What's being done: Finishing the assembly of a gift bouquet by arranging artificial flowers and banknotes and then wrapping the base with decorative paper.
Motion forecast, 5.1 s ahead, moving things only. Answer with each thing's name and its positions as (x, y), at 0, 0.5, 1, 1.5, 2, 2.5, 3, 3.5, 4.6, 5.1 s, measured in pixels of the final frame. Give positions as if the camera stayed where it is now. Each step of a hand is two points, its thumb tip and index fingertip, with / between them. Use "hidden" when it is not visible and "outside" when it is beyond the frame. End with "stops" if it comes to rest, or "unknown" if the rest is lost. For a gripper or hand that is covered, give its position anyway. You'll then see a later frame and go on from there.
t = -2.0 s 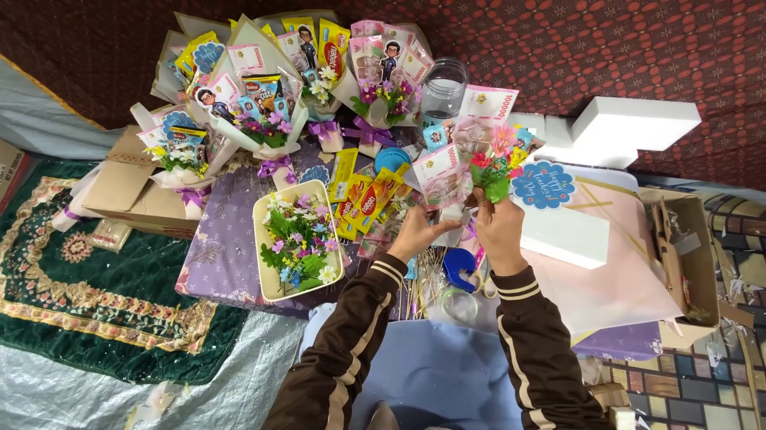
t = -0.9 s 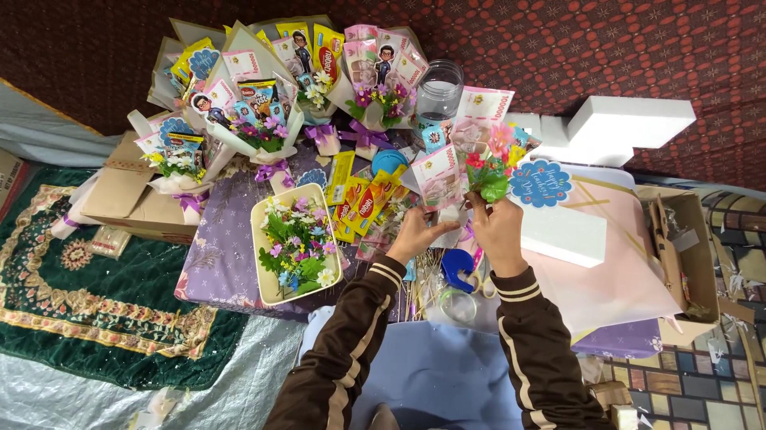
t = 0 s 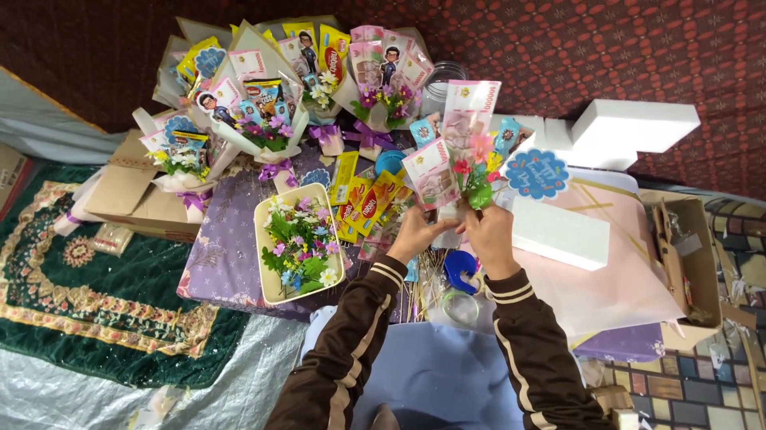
banknote bouquet on foam base: (462, 161) (462, 166) (449, 156) (376, 140) (354, 144) (379, 140) (438, 157) (443, 159) stops
white artificial flower sprig: hidden hidden hidden (416, 228) (422, 197) (450, 176) (478, 162) (529, 152) (513, 167) (503, 165)
red, pink and yellow flower sprig: (478, 167) (475, 172) (454, 171) (381, 142) (363, 146) (388, 146) (445, 162) (452, 164) (448, 162) (454, 165)
left hand: (462, 218)/(439, 227) (464, 217)/(450, 220) (456, 211)/(435, 213) (386, 201)/(373, 188) (376, 202)/(362, 189) (403, 196)/(390, 188) (455, 210)/(438, 203) (455, 213)/(440, 210) (454, 209)/(438, 217) (459, 210)/(445, 205)
right hand: (461, 201)/(461, 214) (463, 198)/(461, 203) (452, 198)/(455, 191) (433, 245)/(435, 245) (437, 236)/(434, 232) (453, 221)/(454, 215) (472, 200)/(471, 204) (485, 191)/(487, 190) (471, 192)/(471, 195) (472, 191)/(470, 194)

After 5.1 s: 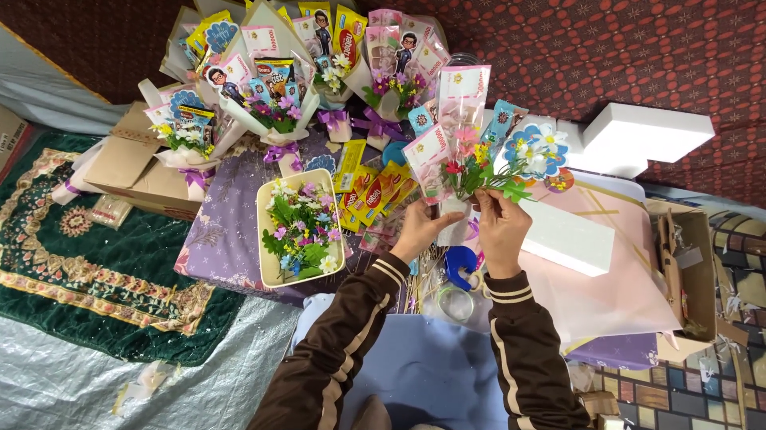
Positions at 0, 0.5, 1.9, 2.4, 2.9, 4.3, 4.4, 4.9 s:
banknote bouquet on foam base: (457, 155) (460, 157) (467, 162) (464, 160) (463, 164) (444, 139) (447, 138) (448, 133)
white artificial flower sprig: (517, 165) (510, 163) (511, 184) (509, 183) (505, 181) (470, 138) (472, 137) (475, 129)
red, pink and yellow flower sprig: (467, 161) (467, 163) (470, 169) (470, 166) (467, 173) (447, 146) (450, 145) (452, 136)
small square foam block: hidden hidden hidden hidden hidden (525, 153) (524, 152) (504, 156)
left hand: (468, 208)/(453, 201) (468, 207)/(451, 206) (470, 207)/(443, 211) (471, 207)/(444, 212) (469, 209)/(443, 213) (445, 202)/(429, 188) (447, 200)/(432, 188) (450, 188)/(433, 192)
right hand: (483, 189)/(481, 192) (475, 192)/(475, 195) (478, 193)/(481, 195) (477, 192)/(480, 199) (468, 197)/(470, 196) (522, 179)/(553, 163) (517, 166)/(564, 160) (507, 163)/(520, 173)

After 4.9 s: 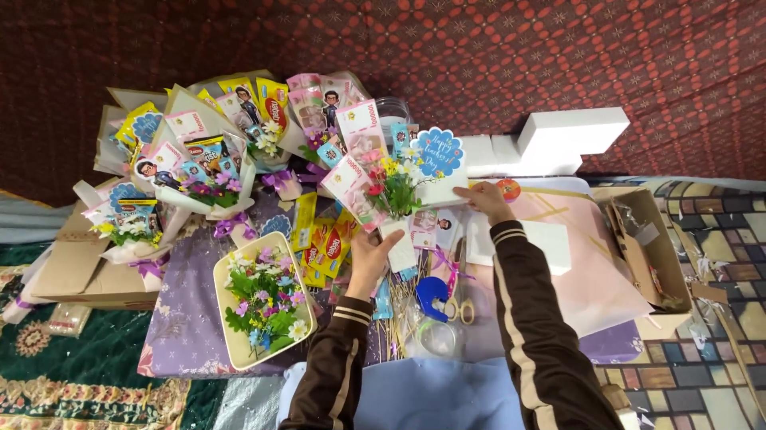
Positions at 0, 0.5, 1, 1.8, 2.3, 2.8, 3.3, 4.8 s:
banknote bouquet on foam base: (383, 179) (384, 182) (385, 187) (418, 210) (415, 237) (421, 236) (430, 248) (508, 199)
white artificial flower sprig: (408, 170) (407, 174) (410, 185) (448, 221) (445, 252) (448, 239) (456, 253) (533, 201)
red, pink and yellow flower sprig: (388, 182) (388, 184) (390, 191) (418, 216) (413, 248) (423, 239) (428, 251) (504, 199)
small square foam block: (445, 186) (428, 215) stops
long white foam block: (522, 244) (528, 242) (483, 159) (466, 168) stops
left hand: (398, 231)/(384, 238) (399, 237)/(385, 240) (407, 233)/(395, 229) (414, 268)/(397, 237) (384, 245)/(379, 243) (394, 265)/(385, 250) (412, 286)/(405, 281) (381, 269)/(384, 267)
right hand: (453, 190)/(469, 194) (481, 267)/(469, 211) (429, 183)/(427, 155) (398, 252)/(410, 232) (398, 282)/(411, 260) (403, 282)/(425, 257) (423, 292)/(450, 268) (474, 243)/(486, 231)

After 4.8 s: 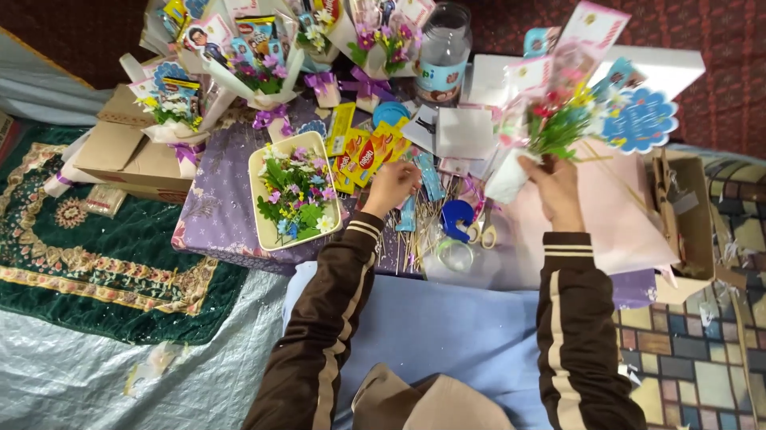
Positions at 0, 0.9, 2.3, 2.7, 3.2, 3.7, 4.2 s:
banknote bouquet on foam base: (563, 113) (621, 127) (693, 124) (638, 117) (582, 122) (592, 127) (584, 123)
white artificial flower sprig: (589, 117) (649, 129) (735, 140) (669, 125) (608, 130) (622, 134) (613, 131)
red, pink and yellow flower sprig: (558, 113) (618, 124) (700, 121) (638, 112) (583, 123) (592, 127) (588, 120)
blue tape dispenser: (457, 219) (470, 211) (447, 182) stops
translucent wrapping sheet: (509, 245) (509, 245) (522, 129) (466, 149) (479, 204) (505, 239) (493, 218)
left hand: (416, 172)/(419, 172) (474, 216)/(463, 191) (467, 129)/(460, 127) (410, 161)/(406, 164) (459, 238)/(452, 255) (488, 241)/(473, 207) (468, 211)/(461, 204)
right hand: (516, 156)/(529, 149) (568, 162)/(581, 163) (639, 159)/(653, 152) (588, 155)/(596, 156) (538, 156)/(546, 158) (555, 156)/(562, 163) (547, 154)/(553, 155)

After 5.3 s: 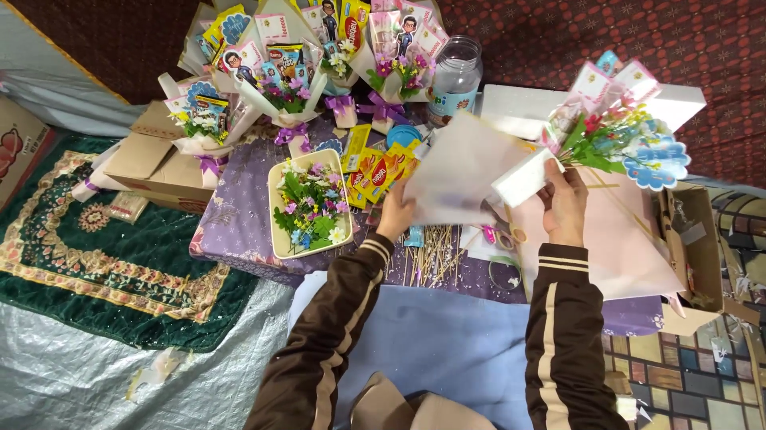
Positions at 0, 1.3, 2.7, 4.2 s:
banknote bouquet on foam base: (592, 131) (457, 197) (463, 191) (472, 201)
white artificial flower sprig: (622, 141) (477, 189) (481, 182) (494, 190)
red, pink and yellow flower sprig: (595, 129) (457, 197) (461, 189) (473, 198)
left hand: (415, 202)/(413, 179) (443, 225)/(414, 218) (457, 227)/(439, 217) (462, 234)/(436, 222)
right hand: (548, 158)/(555, 174) (450, 230)/(466, 232) (456, 226)/(467, 226) (465, 239)/(474, 233)

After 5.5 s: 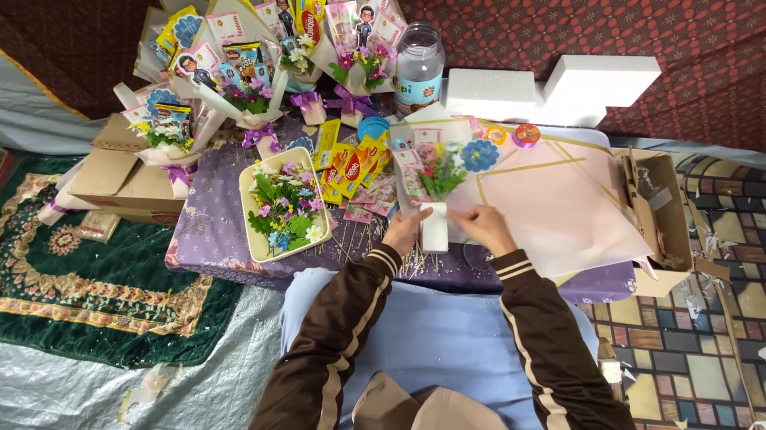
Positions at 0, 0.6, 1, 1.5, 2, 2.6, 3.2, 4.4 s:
left hand: (434, 208)/(418, 206) (425, 204)/(419, 205) (414, 212)/(415, 210) (408, 214)/(409, 208) (425, 218)/(416, 208) (427, 220)/(416, 207) (423, 215)/(418, 215) (419, 217)/(413, 222)
right hand: (447, 215)/(463, 223) (436, 232)/(448, 224) (438, 229)/(448, 220) (432, 234)/(443, 223) (449, 215)/(456, 215) (464, 208)/(478, 204) (460, 205)/(464, 203) (444, 212)/(446, 213)

